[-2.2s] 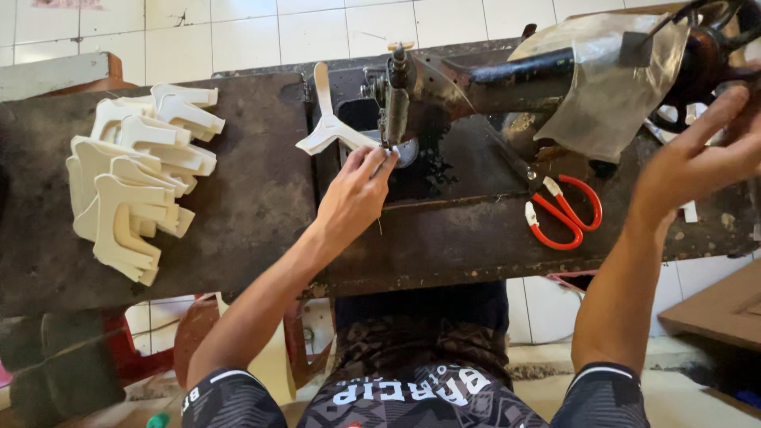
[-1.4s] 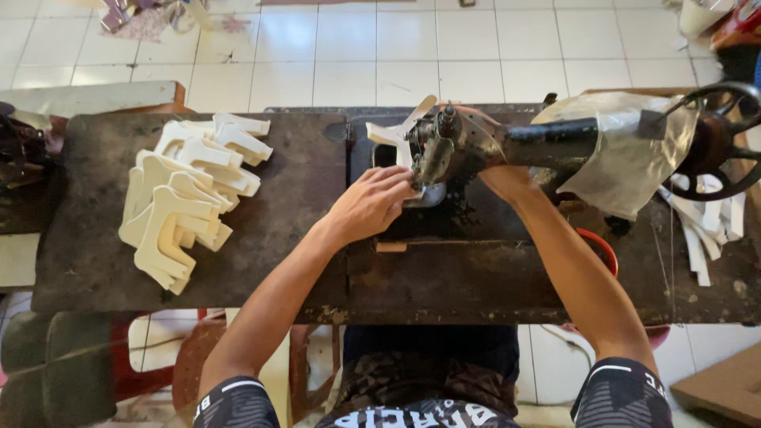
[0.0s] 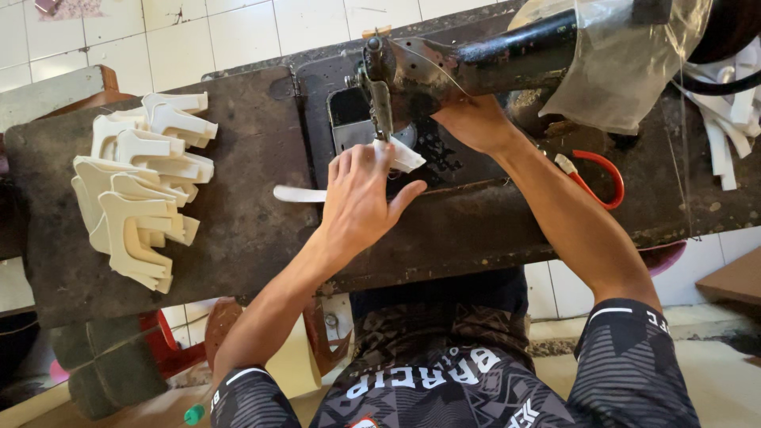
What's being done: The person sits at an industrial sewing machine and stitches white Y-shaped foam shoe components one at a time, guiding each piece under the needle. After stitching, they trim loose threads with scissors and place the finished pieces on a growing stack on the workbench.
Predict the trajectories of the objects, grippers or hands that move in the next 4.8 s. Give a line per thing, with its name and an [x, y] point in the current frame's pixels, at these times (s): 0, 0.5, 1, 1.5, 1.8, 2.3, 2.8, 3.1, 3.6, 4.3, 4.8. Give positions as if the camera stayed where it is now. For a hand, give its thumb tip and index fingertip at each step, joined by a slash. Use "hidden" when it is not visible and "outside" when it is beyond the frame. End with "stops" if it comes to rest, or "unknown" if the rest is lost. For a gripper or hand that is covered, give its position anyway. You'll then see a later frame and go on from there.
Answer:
white Y-shaped foam piece with long tab: [326, 195] [356, 199] [412, 193] [418, 123] [415, 122] [361, 130] [316, 126] [313, 140] [320, 172] [318, 119] [319, 104]
black sewing machine handwheel: [725, 30] [725, 30] [725, 30] [725, 30] [725, 30] [725, 30] [725, 30] [725, 30] [725, 30] [725, 30] [722, 12]
left hand: [419, 187]/[387, 146] [371, 148]/[356, 132] [384, 163]/[367, 136] [388, 168]/[373, 147] [376, 144]/[381, 114] [373, 160]/[368, 132] [375, 156]/[370, 147] [387, 171]/[373, 149] [405, 163]/[381, 144] [384, 149]/[370, 112] [379, 138]/[369, 91]
right hand: [421, 105]/[415, 57] [417, 105]/[408, 77] [416, 105]/[408, 73] [419, 101]/[407, 69] [419, 105]/[409, 75] [417, 99]/[413, 82] [417, 98]/[415, 94] [414, 105]/[417, 102] [412, 100]/[410, 91] [418, 106]/[425, 106] outside

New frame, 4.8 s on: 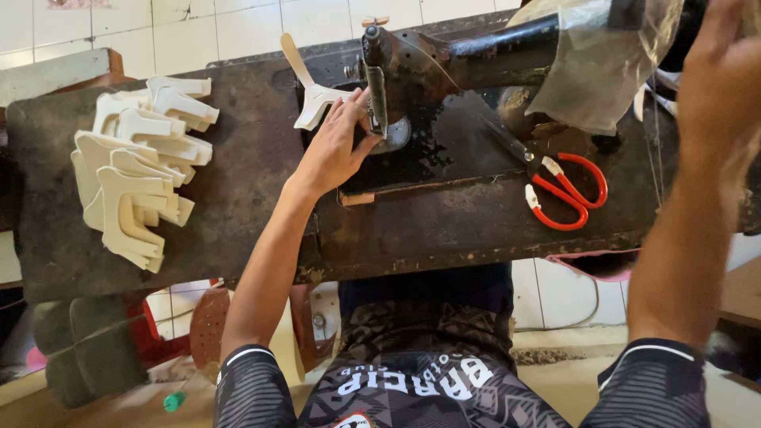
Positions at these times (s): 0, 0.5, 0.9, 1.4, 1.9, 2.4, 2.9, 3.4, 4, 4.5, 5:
white U-shaped foam piece: hidden hidden [164, 180] [118, 161] [366, 204] [394, 203] [394, 199] [384, 182] [352, 151] [238, 116] [247, 114]
stack of white foam pieces: [139, 168] [139, 168] [139, 168] [139, 168] [139, 168] [160, 145] [186, 142] [159, 159] [172, 142] [140, 161] [129, 168]
black sewing machine handwheel: [699, 33] [688, 10] hidden hidden hidden hidden hidden hidden hidden hidden hidden
left hand: [376, 137]/[368, 91] [361, 151]/[347, 129] [172, 179]/[137, 166] [116, 189]/[57, 156] [342, 188]/[345, 175] [128, 115]/[93, 122] [199, 130]/[128, 125] [359, 196]/[327, 157] [181, 161]/[138, 139] [186, 190]/[131, 185] [176, 175]/[100, 180]
right hand: [724, 22]/[728, 15] outside [340, 179]/[326, 137] [235, 168]/[197, 111] [349, 180]/[351, 173] [365, 187]/[368, 188] [370, 184]/[374, 182] [363, 158]/[365, 153] [330, 157]/[333, 148] [204, 125]/[206, 117] [208, 97]/[216, 102]

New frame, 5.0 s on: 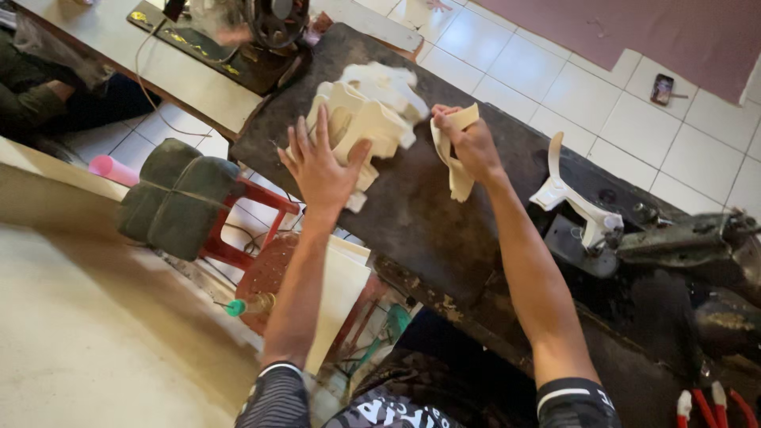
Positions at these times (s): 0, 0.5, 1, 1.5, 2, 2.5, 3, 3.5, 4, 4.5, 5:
white U-shaped foam piece: [449, 145] [505, 231] [587, 360] [589, 306] [567, 328] [595, 340] [586, 343] [566, 315] [581, 319] [592, 310] [591, 308]
left hand: [370, 144]/[321, 105] [488, 255]/[473, 199] [546, 311]/[555, 310] [516, 279]/[522, 264] [573, 314]/[559, 309] [557, 295]/[550, 263] [538, 300]/[544, 302] [518, 302]/[535, 292] [523, 296]/[533, 287] [532, 281]/[538, 276] [531, 280]/[537, 273]
right hand: [439, 115]/[435, 120] [490, 203]/[497, 201] [575, 318]/[566, 315] [633, 344]/[592, 300] [552, 337]/[551, 319] [563, 344]/[560, 328] [574, 311]/[581, 313] [537, 284]/[554, 278] [561, 268]/[561, 266] [602, 234]/[654, 208] [603, 237]/[645, 210]

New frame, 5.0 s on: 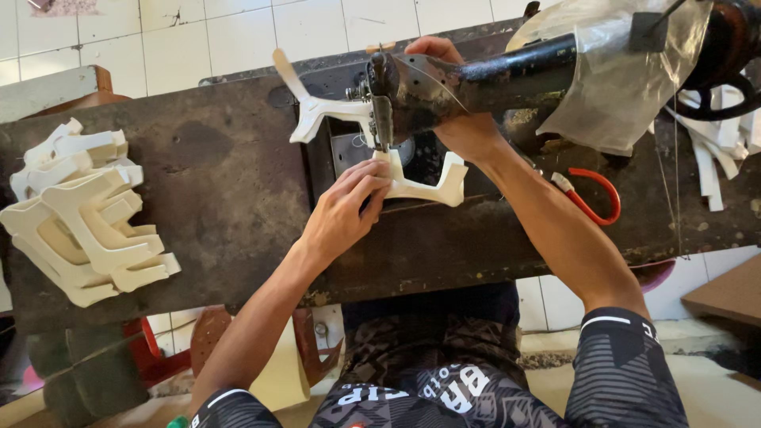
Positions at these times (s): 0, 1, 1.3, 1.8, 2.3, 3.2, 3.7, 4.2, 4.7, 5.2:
white Y-shaped foam piece with long tab: [320, 108] [320, 108] [321, 82] [304, 78] [274, 104] [191, 131] stops
white U-shaped foam piece: [419, 190] [415, 173] [413, 167] [413, 167] [413, 167] [422, 166] [419, 137] [423, 140] [416, 155] [416, 172]
red-handled scissors: [566, 185] [549, 191] [535, 216] [464, 166] [505, 174] [536, 189] [554, 187] stops
left hand: [387, 190]/[385, 181] [380, 176]/[380, 166] [348, 129]/[348, 119] [360, 72]/[360, 64] [307, 75]/[303, 78] [406, 183]/[403, 159] [393, 162]/[400, 131] [407, 160]/[401, 132] [415, 174]/[415, 156] [418, 199]/[423, 166]
right hand: [403, 107]/[411, 55] [554, 209]/[571, 171] [508, 220]/[529, 185] [444, 184]/[479, 157] [489, 177]/[514, 151] [505, 186]/[532, 148] [412, 158]/[412, 136] [419, 150]/[419, 134] [421, 164]/[421, 145] [434, 116]/[432, 87]

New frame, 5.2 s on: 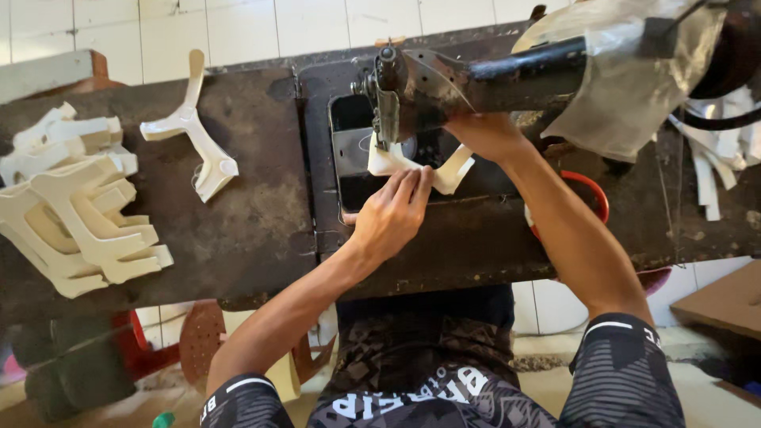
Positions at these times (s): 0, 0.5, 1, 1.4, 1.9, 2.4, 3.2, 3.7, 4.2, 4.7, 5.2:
white U-shaped foam piece: [416, 171] [416, 168] [404, 176] [398, 181] [393, 181] [391, 173] [395, 161] [391, 159] [392, 158] [385, 156] [364, 132]
left hand: [416, 198]/[423, 166] [415, 199]/[420, 167] [396, 205]/[402, 180] [387, 195]/[393, 176] [374, 194]/[388, 170] [388, 202]/[391, 183] [378, 192]/[398, 163] [371, 192]/[384, 161] [381, 170]/[376, 155] [374, 160]/[368, 130] [369, 160]/[362, 136]
right hand: [436, 116]/[435, 87] [431, 136]/[430, 82] [431, 143]/[428, 137] [436, 136]/[433, 133] [426, 200]/[408, 187] [420, 202]/[417, 190] [420, 186]/[416, 173] [414, 194]/[403, 181] [408, 201]/[392, 183] [424, 114]/[419, 87] [412, 123]/[400, 108]

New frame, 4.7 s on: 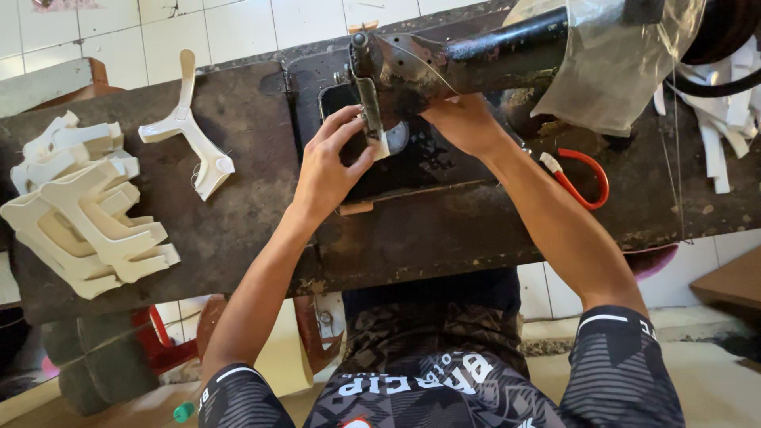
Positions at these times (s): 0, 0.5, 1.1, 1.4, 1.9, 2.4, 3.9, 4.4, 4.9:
white U-shaped foam piece: [378, 145] [355, 121] [328, 158] [328, 156] [324, 129] [319, 113] [338, 160] stops
black sewing machine handwheel: [721, 32] [721, 32] [721, 32] [721, 32] [721, 32] [714, 32] [748, 16] stops
left hand: [372, 150]/[363, 120] [367, 151]/[358, 127] [384, 167]/[372, 157] [389, 154]/[362, 139] [380, 147]/[352, 130] [372, 140]/[354, 126] [328, 162]/[274, 132] [477, 201]/[486, 192] [472, 201]/[477, 191]
right hand: [420, 100]/[413, 74] [407, 110]/[394, 96] [409, 109]/[398, 96] [409, 113]/[399, 100] [416, 126]/[428, 127] [720, 35]/[717, 45] [401, 76]/[393, 50] [710, 142]/[711, 135] [688, 106]/[710, 101]

